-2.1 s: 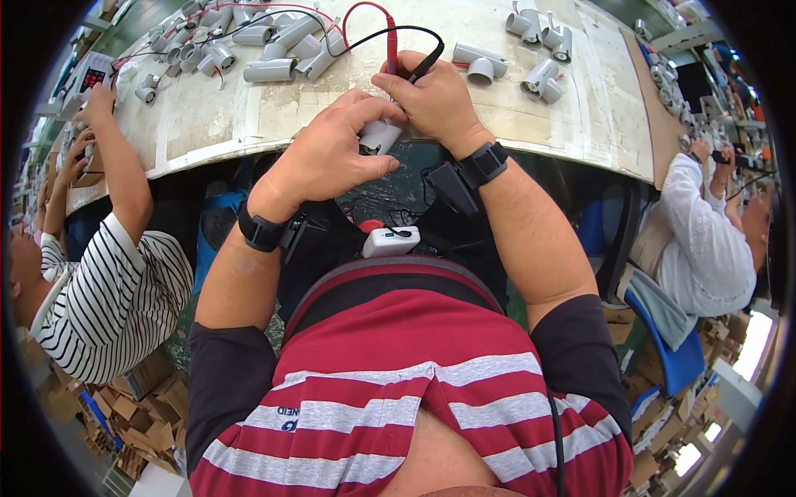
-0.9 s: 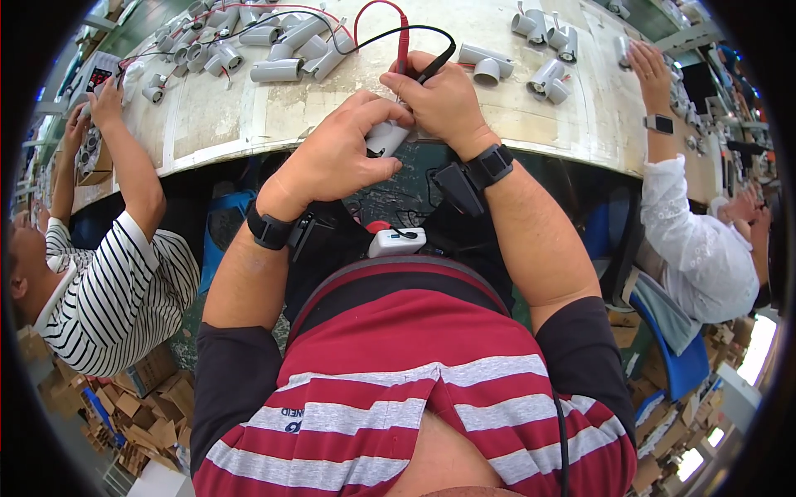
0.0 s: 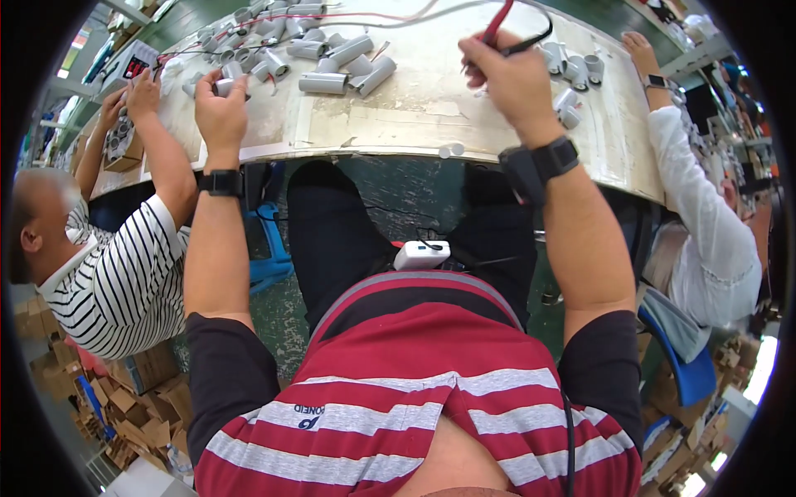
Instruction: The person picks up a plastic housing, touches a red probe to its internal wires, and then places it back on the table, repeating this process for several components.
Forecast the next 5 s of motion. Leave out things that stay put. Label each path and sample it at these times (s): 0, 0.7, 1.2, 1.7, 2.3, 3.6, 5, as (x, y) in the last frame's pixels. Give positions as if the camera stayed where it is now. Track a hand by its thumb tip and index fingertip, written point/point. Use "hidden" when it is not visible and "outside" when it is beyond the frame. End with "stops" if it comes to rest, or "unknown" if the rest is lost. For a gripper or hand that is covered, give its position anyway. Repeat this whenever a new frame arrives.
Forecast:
red and black test probes: (496, 43) (520, 19) (526, 51) (501, 71) (473, 95) hidden (420, 117)
gray plastic housing: (226, 87) (244, 87) stops
gray plastic housing: (515, 92) (522, 98) (467, 67) (415, 83) (385, 165) (384, 179) (391, 184)
left hand: (245, 75)/(223, 70) (519, 103)/(521, 83) (498, 93)/(462, 81) (430, 91)/(408, 71) (369, 146)/(379, 144) (368, 159)/(390, 163) (376, 174)/(401, 173)
right hand: (465, 42)/(463, 46) outside (517, 25)/(527, 32) (472, 71)/(471, 75) (442, 97)/(439, 99) unknown

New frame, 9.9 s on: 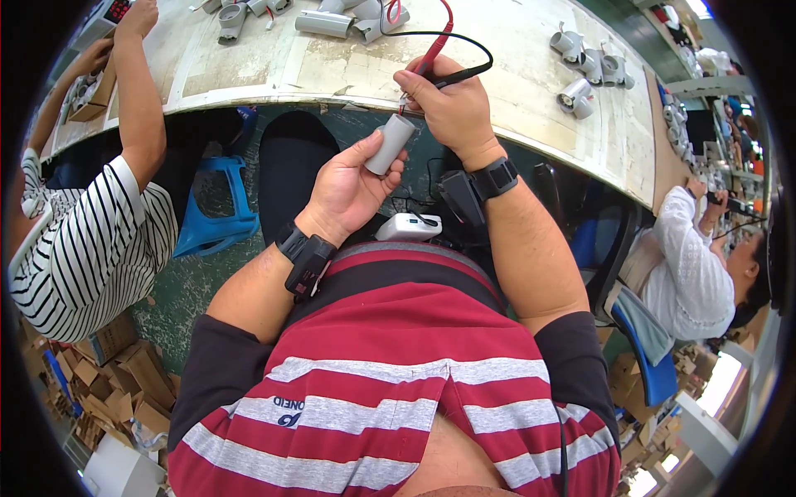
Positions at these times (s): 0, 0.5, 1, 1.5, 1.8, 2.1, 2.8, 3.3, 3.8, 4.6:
red and black test probes: (432, 71) (441, 70) (450, 68) (461, 68) (461, 68) (496, 59) outside outside outside outside
gray plastic housing: (391, 144) (391, 145) (394, 146) (306, 100) (248, 44) (253, 32) stops
gray plastic housing: (323, 24) (323, 24) (323, 24) (323, 24) (323, 24) (323, 24) (323, 24) (323, 24) (323, 24) (253, 22)
left hand: (372, 131)/(396, 137) (373, 131)/(395, 137) (378, 135)/(396, 137) (312, 113)/(300, 85) (247, 50)/(238, 41) (288, 63)/(269, 42) (609, 131)/(627, 97) (606, 113)/(611, 92) (566, 46)/(546, 16) (296, 11)/outside

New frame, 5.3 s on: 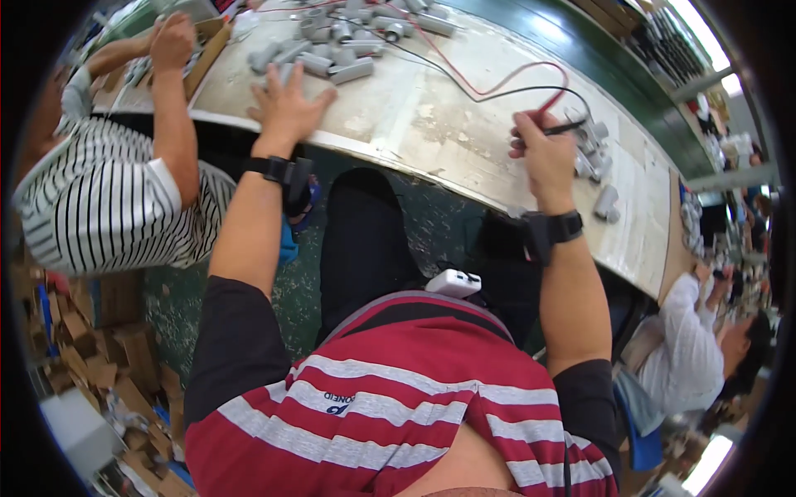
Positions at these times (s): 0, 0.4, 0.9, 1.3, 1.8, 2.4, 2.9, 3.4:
red and black test probes: (547, 123) (504, 140) (585, 157) (572, 168) (544, 162) (538, 146) (562, 153) (533, 145)
gray plastic housing: (545, 152) (545, 152) (544, 150) (505, 158) (485, 144) (464, 139) (478, 144) (487, 153)
left hand: (336, 95)/(300, 63) (426, 162)/(425, 131) (544, 174)/(550, 148) (501, 179)/(513, 157) (473, 155)/(485, 125) (459, 141)/(463, 108) (482, 158)/(480, 121) (487, 172)/(488, 126)
right hand: (516, 117)/(514, 122) (490, 138)/(498, 140) (567, 151)/(568, 156) (553, 162)/(552, 165) (528, 162)/(533, 167) (524, 149)/(529, 154) (537, 140)/(531, 148) (514, 134)/(509, 140)

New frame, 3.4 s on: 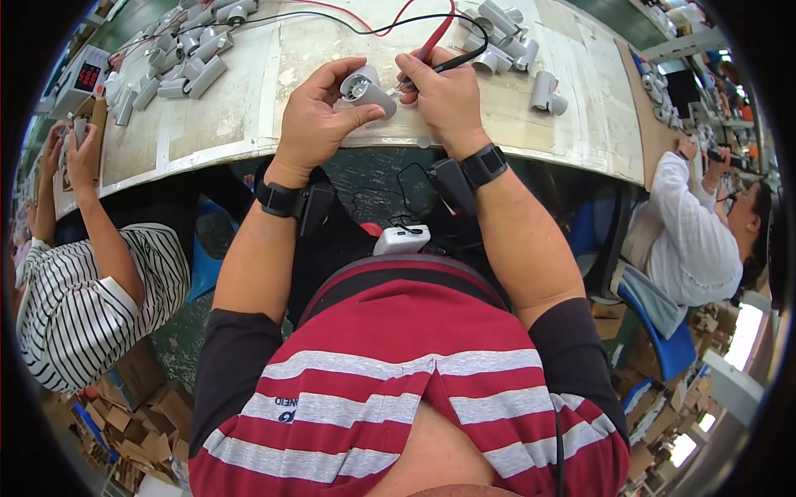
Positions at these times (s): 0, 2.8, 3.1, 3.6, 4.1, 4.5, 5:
red and black test probes: (432, 60) (421, 65) (449, 46) outside (538, 3) (506, 29) (444, 67)
gray plastic housing: (367, 93) (370, 92) (323, 78) (207, 77) stops
gray plastic housing: (493, 61) (493, 61) (493, 61) (493, 61) (475, 69) (368, 38) (360, 82)
left hand: (382, 112)/(366, 61) (385, 118)/(372, 63) (333, 90)/(310, 54) (392, 68)/(391, 40) (470, 74)/(458, 47) (388, 46)/(365, 40) (371, 87)/(347, 62)
right hand: (401, 57)/(401, 65) (391, 67)/(396, 70) (412, 43)/(414, 48) outside outside (468, 25)/(467, 29) (412, 64)/(411, 68)

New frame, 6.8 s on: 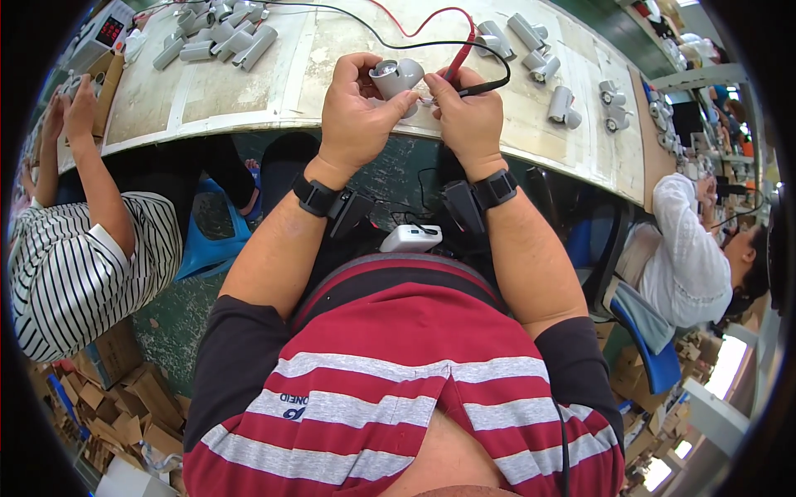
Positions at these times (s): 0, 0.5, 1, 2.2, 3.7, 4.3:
red and black test probes: (459, 80) (459, 81) (458, 82) (456, 83) (477, 80) (506, 88)
gray plastic housing: hidden (396, 81) (396, 81) (396, 82) (298, 39) (298, 39)
right hand: (428, 77)/(432, 80) (427, 77)/(432, 82) (428, 78)/(433, 81) (426, 78)/(430, 82) (462, 80)/(470, 74) (485, 83)/(490, 87)

